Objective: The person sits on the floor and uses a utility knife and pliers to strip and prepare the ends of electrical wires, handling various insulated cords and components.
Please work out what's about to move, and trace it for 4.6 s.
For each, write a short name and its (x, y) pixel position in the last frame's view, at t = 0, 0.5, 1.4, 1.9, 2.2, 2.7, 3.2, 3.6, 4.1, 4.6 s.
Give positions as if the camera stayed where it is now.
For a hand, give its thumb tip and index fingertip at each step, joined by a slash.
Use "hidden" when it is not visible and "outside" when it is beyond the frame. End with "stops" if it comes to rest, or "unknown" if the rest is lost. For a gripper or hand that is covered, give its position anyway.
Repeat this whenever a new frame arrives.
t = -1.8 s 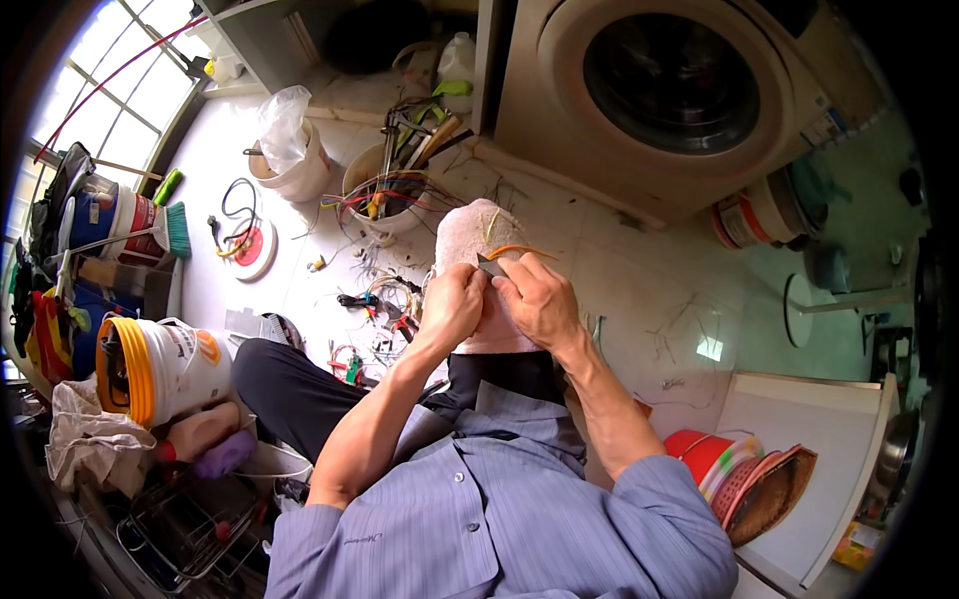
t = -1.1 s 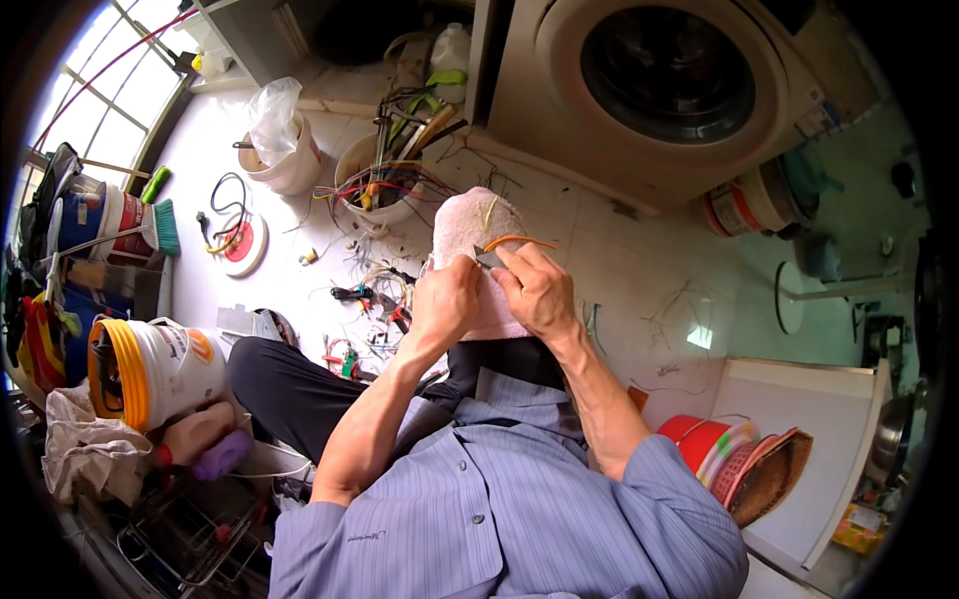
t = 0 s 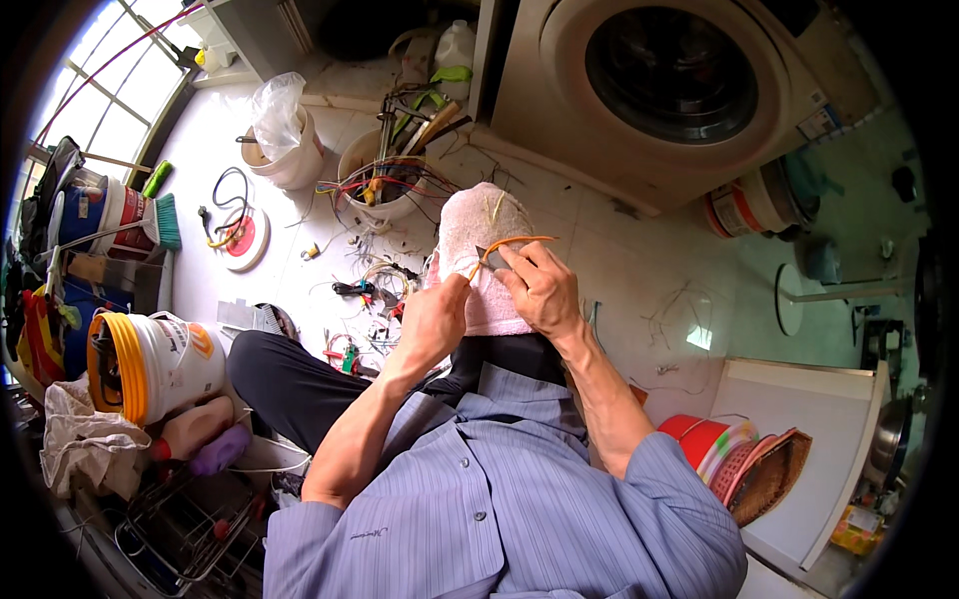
metal utility knife: (493, 258) (493, 262) (533, 239) (566, 293) (560, 277) (538, 221) (505, 262) (499, 269) (500, 267) (516, 260)
orange insulated wire: (494, 246) (489, 255) (500, 321) (494, 287) (491, 280) (490, 271) (486, 268) (482, 279) (479, 282) (467, 297)
left hand: (467, 290)/(460, 290) (457, 293)/(468, 299) (456, 340)/(466, 333) (458, 308)/(469, 316) (462, 301)/(467, 301) (488, 278)/(491, 295) (483, 271)/(486, 285) (483, 270)/(484, 286) (473, 285)/(476, 298) (453, 308)/(457, 321)
right hand: (501, 277)/(504, 252) (502, 278)/(505, 254) (538, 252)/(543, 236) (541, 303)/(540, 294) (539, 288)/(536, 283) (521, 224)/(531, 205) (513, 279)/(514, 255) (508, 285)/(507, 260) (509, 283)/(507, 257) (523, 274)/(522, 251)

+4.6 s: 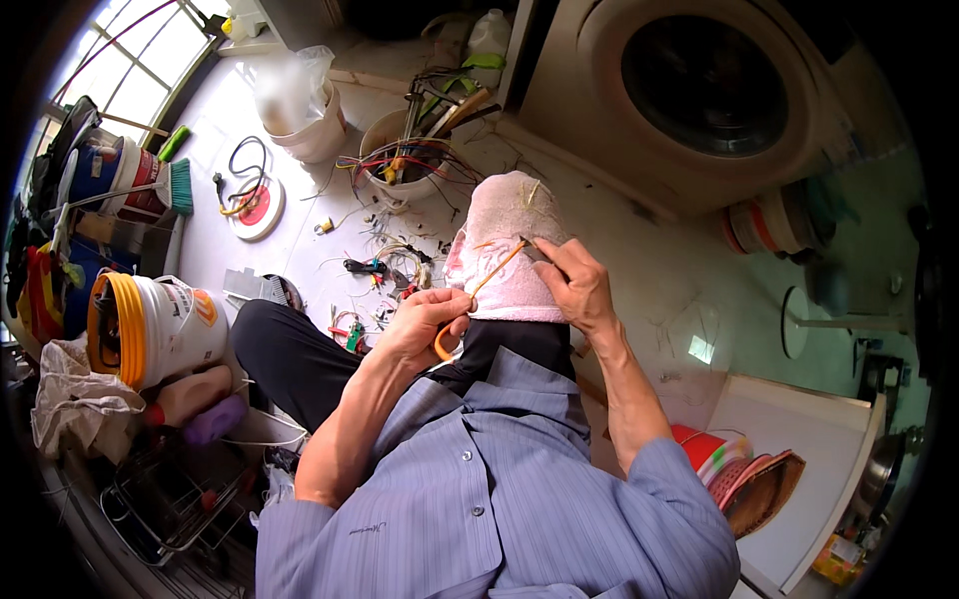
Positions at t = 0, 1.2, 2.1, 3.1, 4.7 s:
metal utility knife: (535, 252) (522, 266) (539, 264) (578, 246) (516, 261)
orange insulated wire: (482, 285) (494, 278) (469, 300) (512, 284) (510, 248)
left hand: (467, 294)/(471, 308) (482, 297)/(478, 296) (460, 306)/(467, 315) (479, 289)/(488, 272) (491, 266)/(488, 271)
right hand: (541, 267)/(541, 243) (525, 285)/(532, 258) (540, 279)/(546, 255) (548, 266)/(550, 267) (522, 278)/(522, 250)

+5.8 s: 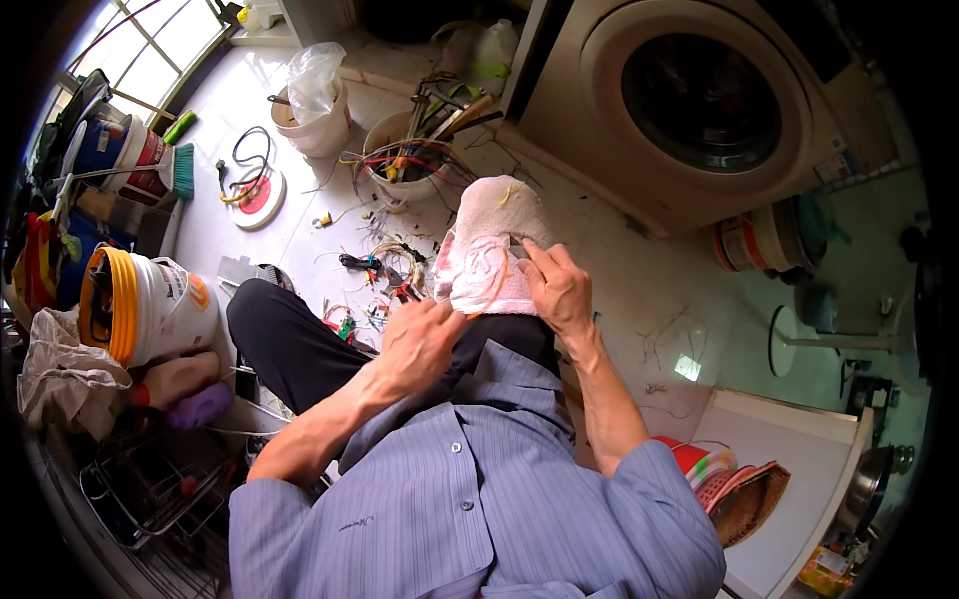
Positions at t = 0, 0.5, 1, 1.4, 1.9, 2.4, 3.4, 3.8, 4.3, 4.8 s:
metal utility knife: (520, 249) (564, 252) (511, 264) (507, 263) (504, 265) (509, 266) (546, 275) (552, 266) (566, 236) (543, 238)
orange insulated wire: (491, 298) (506, 248) (492, 258) (495, 258) (491, 264) (486, 277) (472, 281) (482, 278) (479, 266) (470, 273)
left hand: (442, 334)/(447, 329) (489, 255)/(498, 273) (484, 261)/(489, 279) (485, 270)/(485, 290) (472, 279)/(476, 291) (460, 303)/(461, 302) (439, 292)/(453, 305) (461, 289)/(469, 304) (464, 285)/(474, 304) (468, 290)/(471, 311)
right hand: (525, 270)/(529, 248) (561, 255)/(565, 237) (515, 281)/(521, 255) (511, 278)/(516, 254) (509, 281)/(513, 256) (513, 282)/(519, 258) (521, 285)/(520, 281) (527, 276)/(529, 267) (525, 246)/(531, 238) (507, 248)/(513, 246)

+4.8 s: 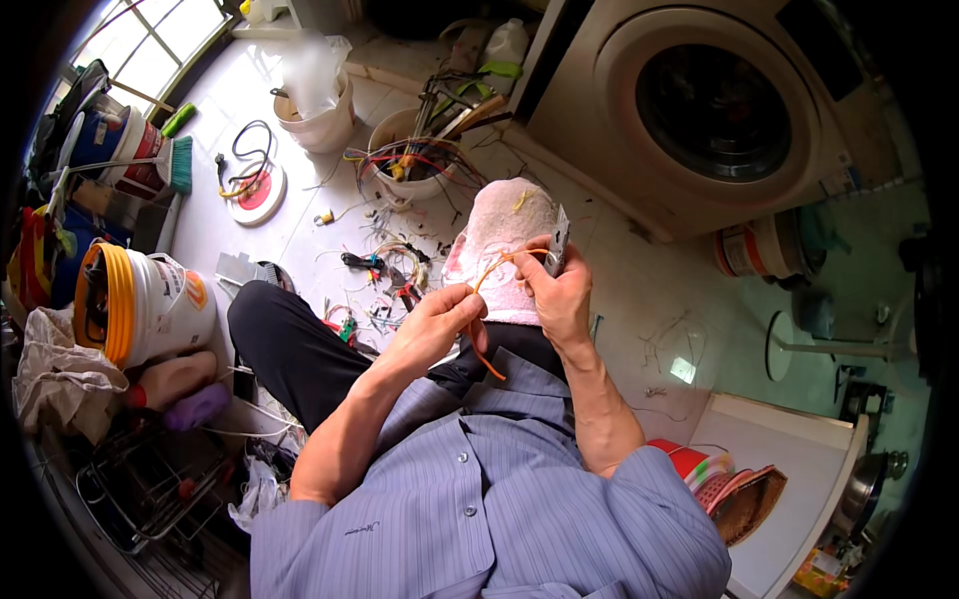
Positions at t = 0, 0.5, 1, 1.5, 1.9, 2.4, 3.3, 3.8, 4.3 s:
metal utility knife: (557, 244) (545, 249) (541, 253) (525, 242) (533, 247) (513, 244) (496, 260) (487, 270) (494, 266)
orange insulated wire: (482, 279) (481, 263) (484, 269) (479, 267) (482, 265) (471, 267) stops
left hand: (481, 296)/(483, 317) (472, 269)/(479, 283) (476, 274)/(476, 286) (471, 272)/(472, 281) (467, 268)/(471, 279) (459, 275)/(460, 274) (454, 295)/(452, 287) (456, 298)/(448, 304) (460, 300)/(459, 299)
right hand: (521, 253)/(526, 251) (512, 256)/(511, 248) (509, 254)/(507, 255) (493, 251)/(491, 259) (497, 260)/(491, 259) (485, 262)/(480, 265) (469, 281)/(466, 280) (468, 283)/(469, 282) (467, 287)/(467, 293)

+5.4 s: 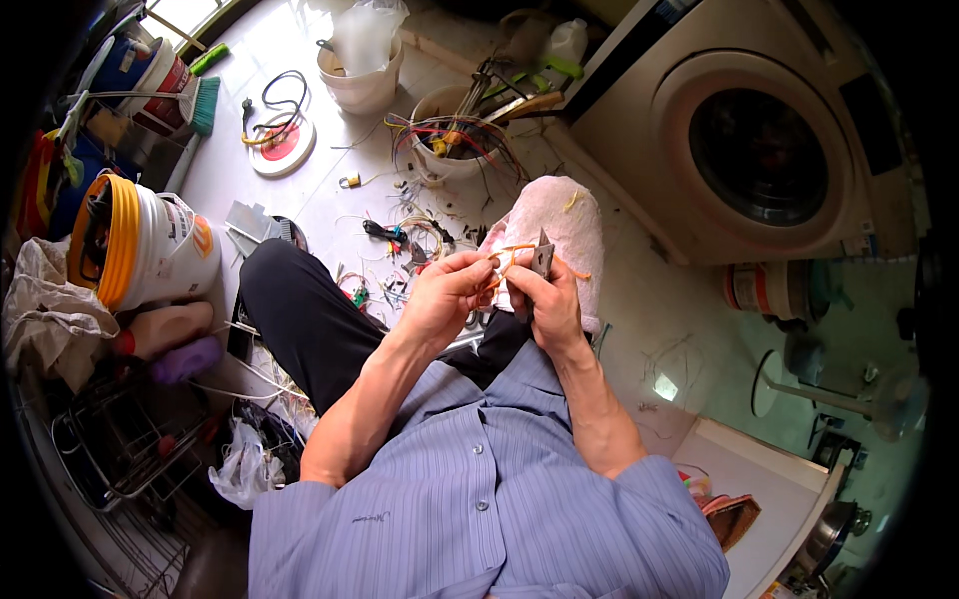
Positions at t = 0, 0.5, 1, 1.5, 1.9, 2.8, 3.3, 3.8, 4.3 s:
metal utility knife: (542, 258) (545, 266) (535, 268) (537, 273) (532, 273) (514, 262) (556, 256) (501, 355) (570, 305)
orange insulated wire: (501, 264) (500, 259) (500, 273) (496, 273) (503, 276) (492, 282) (486, 302) (461, 378) (480, 326)
bare copper wire core: hidden hidden hidden hidden hidden (480, 303) (470, 295) (470, 342) (372, 234)
left hand: (482, 260)/(495, 261) (469, 256)/(479, 259) (486, 270)/(490, 274) (481, 268)/(483, 270) (484, 276)/(487, 281) (477, 320)/(476, 325) (461, 304)/(457, 311) (459, 345)/(450, 351) (344, 252)/(352, 277)
right hand: (513, 268)/(510, 275) (518, 282)/(513, 288) (516, 273)/(512, 293) (508, 282)/(505, 301) (505, 282)/(509, 283) (496, 261)/(505, 260) (525, 282)/(519, 256) (511, 361)/(508, 351) (544, 310)/(548, 315)

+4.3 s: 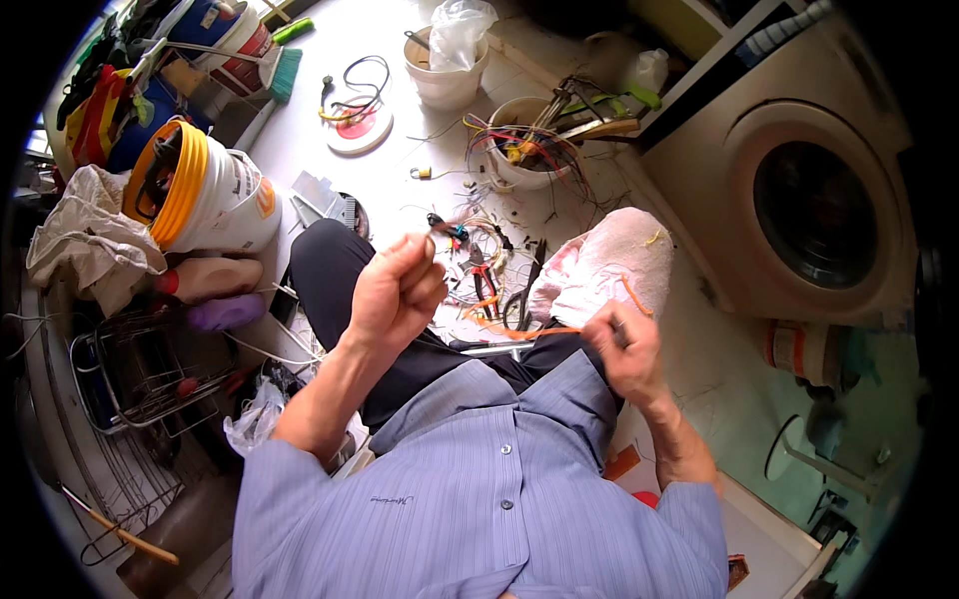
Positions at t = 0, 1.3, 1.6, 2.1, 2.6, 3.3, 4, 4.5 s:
metal utility knife: (617, 329) (529, 259) (510, 289) (521, 282) (538, 270) (540, 274) (553, 255) (550, 254)
orange insulated wire: (529, 332) (473, 250) (477, 259) (477, 289) (483, 249) (489, 287) (504, 222) (515, 205)
bare copper wire core: (445, 225) (401, 183) (417, 183) (426, 179) (409, 191) (409, 190) (409, 190) (401, 205)
left hand: (414, 237)/(418, 262) (392, 207)/(402, 212) (402, 200)/(412, 213) (403, 195)/(412, 213) (397, 211)/(409, 220) (400, 211)/(411, 218) (397, 212)/(411, 218) (397, 214)/(419, 213)
right hand: (593, 329)/(595, 334) (501, 263)/(512, 246) (488, 292)/(500, 295) (496, 281)/(488, 305) (507, 275)/(514, 269) (521, 264)/(528, 263) (525, 253)/(522, 276) (527, 243)/(520, 269)

